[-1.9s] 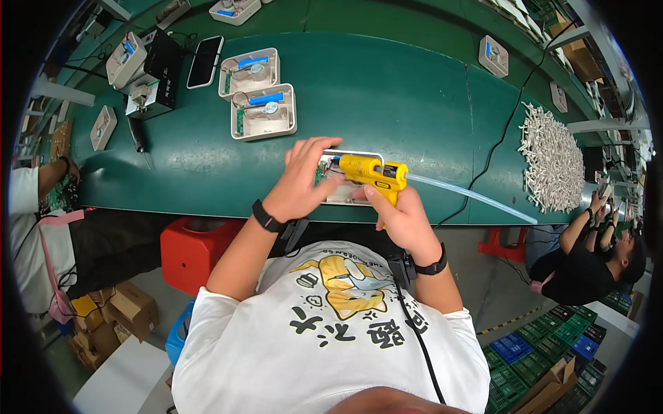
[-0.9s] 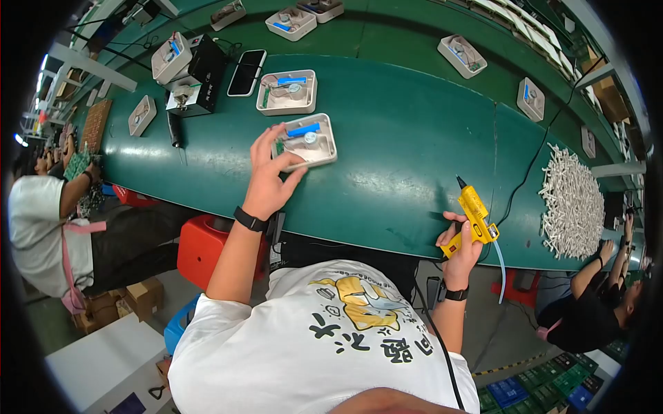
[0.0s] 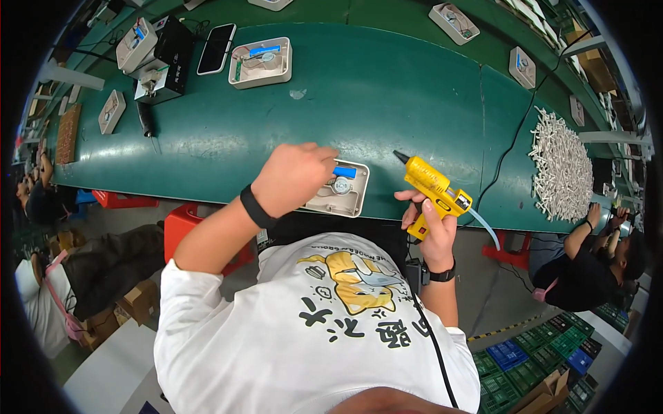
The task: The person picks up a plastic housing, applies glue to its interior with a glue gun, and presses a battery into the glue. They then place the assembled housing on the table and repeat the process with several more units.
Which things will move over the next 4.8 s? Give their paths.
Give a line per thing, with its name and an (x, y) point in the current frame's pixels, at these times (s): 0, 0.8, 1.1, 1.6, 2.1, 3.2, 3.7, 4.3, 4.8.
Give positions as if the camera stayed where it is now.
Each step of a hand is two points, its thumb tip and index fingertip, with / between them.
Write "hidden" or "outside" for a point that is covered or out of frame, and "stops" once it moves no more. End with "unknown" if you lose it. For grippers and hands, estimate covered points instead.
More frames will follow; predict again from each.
yellow hot glue gun: (431, 183) (368, 172) (398, 163) (403, 166) (404, 157) (410, 169) (380, 172) (387, 173) (445, 166)
white plastic housing: (335, 187) (340, 173) (337, 174) (340, 174) (338, 173) (336, 174) (335, 176) (334, 178) (342, 170)
blue cylindrical battery: (342, 171) (317, 158) (324, 148) (333, 156) (334, 156) (333, 156) (333, 156) (330, 159) (341, 151)
left hand: (325, 177)/(324, 170) (316, 165)/(315, 151) (324, 157)/(322, 145) (336, 163)/(327, 154) (332, 149)/(326, 147) (328, 154)/(338, 145) (319, 168)/(342, 146) (318, 168)/(341, 147) (314, 158)/(328, 140)
right hand: (427, 202)/(416, 195) (361, 193)/(362, 201) (391, 179)/(389, 192) (394, 181)/(395, 195) (397, 171)/(391, 180) (401, 184)/(398, 194) (374, 190)/(372, 195) (375, 191)/(376, 201) (437, 182)/(424, 174)

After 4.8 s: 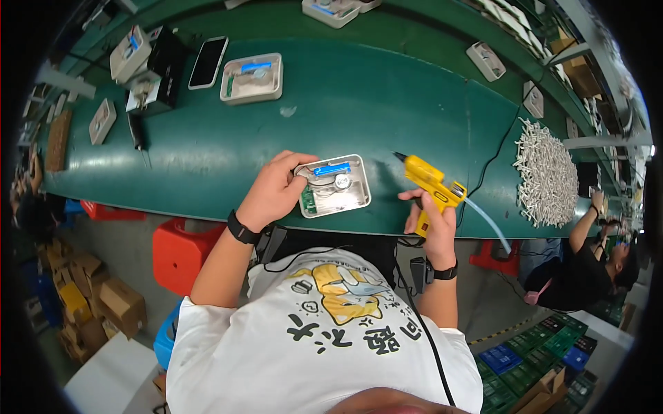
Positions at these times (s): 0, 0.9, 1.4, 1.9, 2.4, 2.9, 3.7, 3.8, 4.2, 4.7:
yellow hot glue gun: (432, 181) (447, 193) (451, 194) (459, 188) (459, 189) (455, 188) (451, 199) (450, 199) (456, 194) (456, 192)
white plastic housing: (334, 186) (503, 45) stops
white plastic housing: (331, 9) (350, 15) (360, 23) (349, 134) (325, 167) (245, 165) (249, 164) stops
white plastic housing: (365, 3) (365, 3) (386, 3) (336, 84) (321, 114) (247, 116) stops
white plastic housing: hidden outside outside outside outside outside outside outside (335, 6) (319, 1)
blue cylindrical battery: (333, 169) (494, 54) stops
blue cylindrical battery: (324, 9) (338, 19) (344, 23) (343, 120) (326, 151) (247, 150) stops
blue cylindrical battery: hidden hidden hidden hidden hidden hidden outside outside (330, 15) (321, 6)
left hand: (304, 174)/(318, 156) (346, 3)/outside (361, 9)/(366, 9) (326, 118)/(330, 116) (309, 145)/(301, 139) (246, 134)/(246, 127) outside outside (322, 23)/(311, 7) (320, 14)/outside
right hand: (424, 196)/(411, 189) (437, 203)/(429, 197) (440, 202)/(433, 196) (451, 198)/(442, 191) (451, 197)/(442, 190) (448, 196)/(439, 190) (442, 208)/(435, 201) (441, 207)/(434, 201) (447, 203)/(440, 197) (448, 202)/(441, 195)

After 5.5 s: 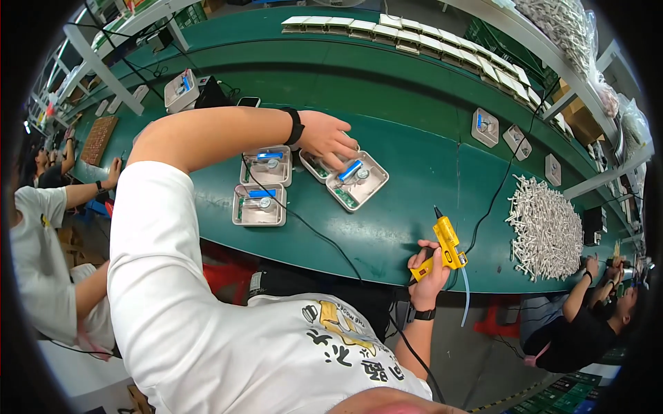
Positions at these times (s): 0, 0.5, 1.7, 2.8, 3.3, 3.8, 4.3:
yellow hot glue gun: (449, 242) (448, 243) (442, 242) (346, 235) (379, 242) (383, 243) (379, 233)
white plastic housing: (259, 205) (259, 205) (319, 239) stops
white plastic housing: (357, 181) (331, 158) stops
white plastic housing: (321, 160) (323, 124) stops
blue cylindrical battery: (262, 194) (262, 194) (320, 226) (313, 207) (322, 228) stops
blue cylindrical battery: (350, 170) (335, 144) stops
left hand: (323, 150)/(346, 165) (320, 142)/(324, 141) (307, 232)/(301, 226) (304, 219)/(299, 219) (310, 230)/(312, 224) (313, 233)/(314, 223) (316, 226)/(320, 219)
right hand: (440, 249)/(432, 244) (440, 249)/(431, 243) (432, 250)/(425, 245) (339, 251)/(342, 261) (370, 253)/(370, 258) (373, 257)/(374, 259) (370, 247)/(371, 251)

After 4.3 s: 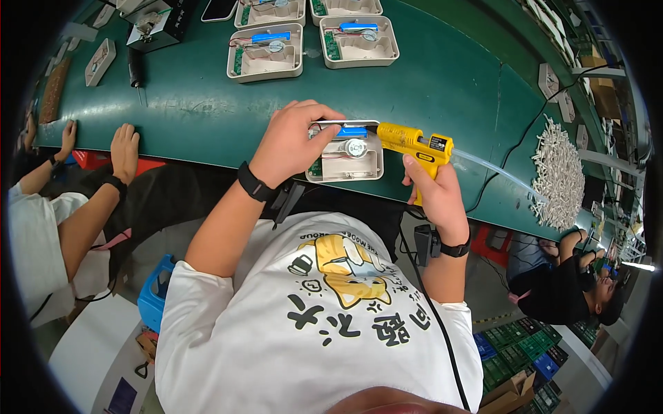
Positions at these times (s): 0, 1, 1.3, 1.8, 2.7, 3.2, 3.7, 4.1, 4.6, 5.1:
yellow hot glue gun: (415, 143) (392, 153) (387, 152) (438, 150) (476, 174) (452, 167) (395, 170) (369, 160) (412, 167) (417, 175)
white plastic housing: (345, 151) (339, 148) (333, 148) (342, 147) (527, 40) stops
white plastic housing: (358, 41) (358, 41) (358, 41) (358, 41) (361, 89) (338, 162) (335, 166) (339, 162) stops
blue cylindrical battery: (349, 131) (339, 126) (330, 125) (340, 124) (528, 29) stops
blue cylindrical battery: (358, 27) (358, 27) (358, 27) (358, 27) (355, 73) (343, 144) (335, 118) (327, 113) (338, 142) (349, 144)
left hand: (334, 128)/(339, 119) (321, 139)/(340, 117) (317, 145)/(340, 115) (311, 142)/(328, 121) (342, 116)/(338, 109) (322, 141)/(313, 135) (320, 139)/(314, 139) (312, 135)/(308, 136) (326, 146)/(317, 145) (331, 148)/(322, 148)
right hand: (406, 160)/(402, 164) (386, 169)/(378, 166) (380, 173)/(375, 179) (430, 163)/(413, 161) (470, 184)/(460, 177) (445, 182)/(433, 177) (390, 187)/(378, 185) (362, 183)/(359, 189) (401, 185)/(398, 195) (408, 187)/(398, 189)

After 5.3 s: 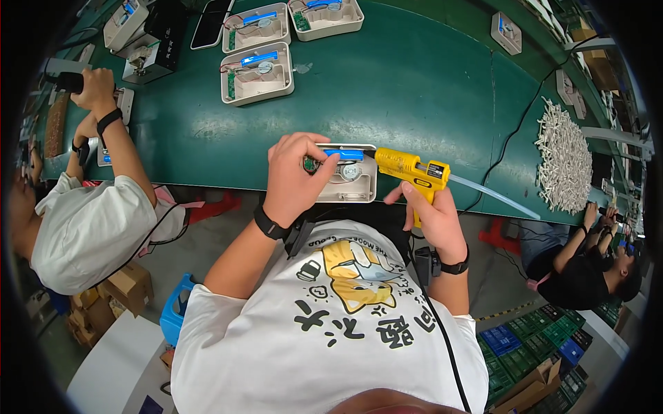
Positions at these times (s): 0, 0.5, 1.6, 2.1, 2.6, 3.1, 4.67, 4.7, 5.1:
yellow hot glue gun: (413, 169) (415, 177) (383, 174) (447, 164) (477, 174) (477, 170) (437, 171) (437, 171) (390, 162)
white plastic housing: (343, 174) (340, 175) (327, 173) (335, 178) (483, 13) stops
white plastic housing: (325, 17) (325, 17) (325, 17) (325, 17) (325, 17) (349, 97) (342, 168) stops
blue cylindrical battery: (344, 154) (344, 155) (341, 155) (337, 157) (431, 9) (431, 9) hidden hidden hidden
blue cylindrical battery: (323, 3) (323, 3) (323, 3) (323, 3) (323, 3) (339, 82) (344, 148) (344, 149) (327, 123)
left hand: (333, 158)/(324, 158) (333, 157)/(336, 143) (314, 166)/(335, 140) (305, 162)/(321, 146) (354, 59)/(355, 31) (337, 129)/(327, 121) (318, 157)/(307, 154) (323, 157)/(312, 154) (315, 143)/(307, 145)
right hand: (407, 184)/(396, 183) (406, 189)/(401, 198) (375, 194)/(370, 196) (439, 177)/(423, 171) (468, 181)/(457, 175) (468, 179)/(456, 172) (426, 189)/(415, 182) (426, 190)/(415, 183) (386, 180)/(380, 185)

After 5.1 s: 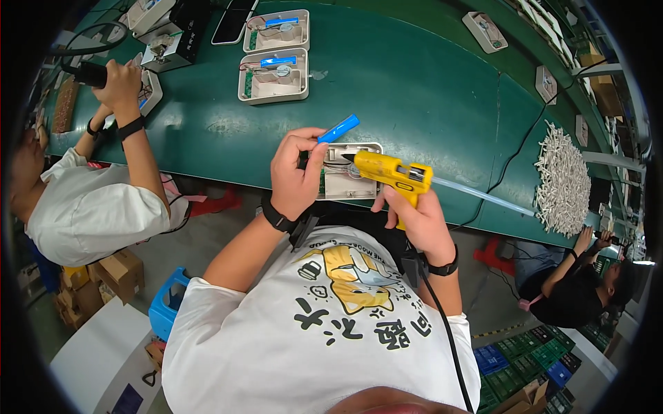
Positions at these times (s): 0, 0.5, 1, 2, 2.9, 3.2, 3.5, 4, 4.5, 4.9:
yellow hot glue gun: (394, 172) (381, 168) (401, 167) (423, 178) (423, 178) (416, 177) (418, 183) (385, 175) (383, 165) (460, 176)
white plastic housing: (348, 172) (350, 173) (350, 171) (351, 174) (350, 173) (350, 173) (350, 174) (353, 176) (352, 173) (358, 139)
blue cylindrical battery: (338, 129) (338, 132) (344, 137) (360, 157) (354, 155) (355, 154) (355, 155) (353, 157) (344, 154) (354, 122)
left hand: (324, 147)/(316, 148) (325, 148)/(318, 149) (333, 152)/(321, 151) (343, 162)/(345, 153) (341, 151)/(347, 145) (342, 151)/(347, 146) (338, 154)/(345, 145) (324, 167)/(345, 145) (320, 161)/(340, 141) (321, 130)/(335, 113)
right hand: (389, 189)/(383, 193) (372, 184)/(378, 206) (394, 181)/(388, 194) (414, 193)/(407, 202) (414, 190)/(409, 200) (409, 195)/(404, 205) (406, 199)/(401, 203) (375, 191)/(377, 192) (375, 183)/(374, 178) (450, 184)/(437, 181)

